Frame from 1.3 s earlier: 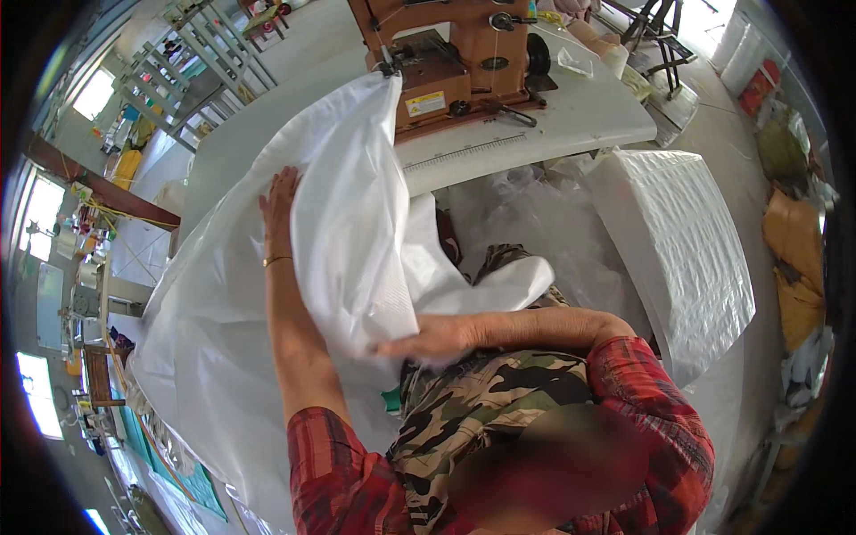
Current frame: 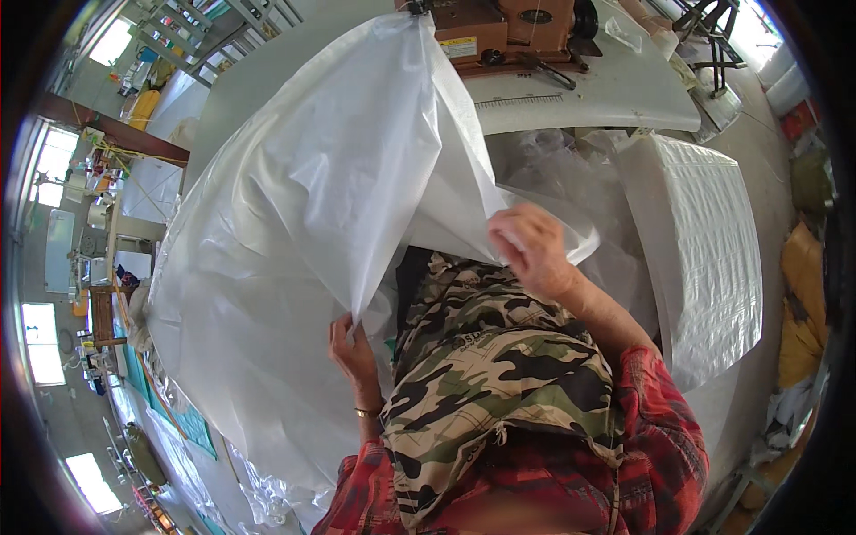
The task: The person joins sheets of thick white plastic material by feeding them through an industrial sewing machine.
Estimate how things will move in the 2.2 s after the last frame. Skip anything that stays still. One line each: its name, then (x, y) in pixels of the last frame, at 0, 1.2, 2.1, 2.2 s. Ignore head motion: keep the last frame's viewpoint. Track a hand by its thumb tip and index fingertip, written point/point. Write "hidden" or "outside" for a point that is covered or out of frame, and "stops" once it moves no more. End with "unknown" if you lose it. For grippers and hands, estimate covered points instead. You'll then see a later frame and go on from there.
left hand: (355, 324)/(351, 315) (389, 300)/(370, 299) (349, 283)/(344, 284) (362, 288)/(357, 287)
right hand: (496, 235)/(502, 223) (384, 349)/(377, 331) (402, 278)/(407, 274) (405, 293)/(411, 288)

